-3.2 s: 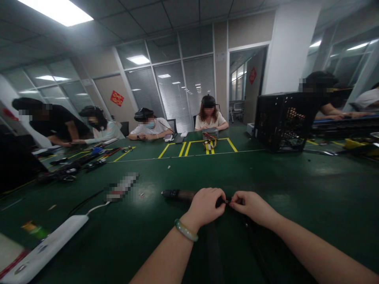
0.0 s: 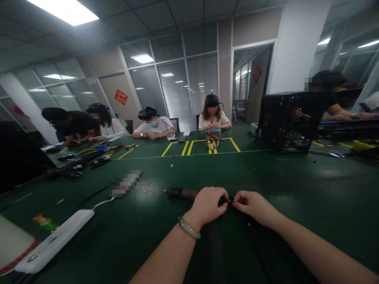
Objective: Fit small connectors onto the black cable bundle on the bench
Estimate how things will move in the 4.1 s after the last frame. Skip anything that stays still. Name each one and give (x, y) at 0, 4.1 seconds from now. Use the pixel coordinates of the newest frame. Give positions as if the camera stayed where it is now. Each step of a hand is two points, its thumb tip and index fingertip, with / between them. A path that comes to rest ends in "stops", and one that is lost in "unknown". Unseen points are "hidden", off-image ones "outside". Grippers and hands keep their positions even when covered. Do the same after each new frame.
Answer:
black corded electric screwdriver: (195, 195) (273, 245)
left hand: (227, 204)/(227, 200) (202, 198)/(204, 184)
right hand: (234, 204)/(235, 206) outside/(307, 251)

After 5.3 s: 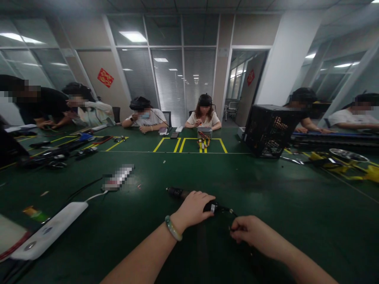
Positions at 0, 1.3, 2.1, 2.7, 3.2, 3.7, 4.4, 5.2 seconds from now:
left hand: (215, 215)/(217, 198) (216, 202)/(216, 199) (217, 202)/(217, 200) (217, 203)/(217, 202) (218, 204)/(216, 203) (213, 200)/(214, 198) stops
right hand: (235, 234)/(233, 237) (220, 195)/(223, 196) (223, 203)/(224, 203) (221, 202)/(221, 204) (220, 205)/(221, 204) (218, 200)/(217, 202) stops

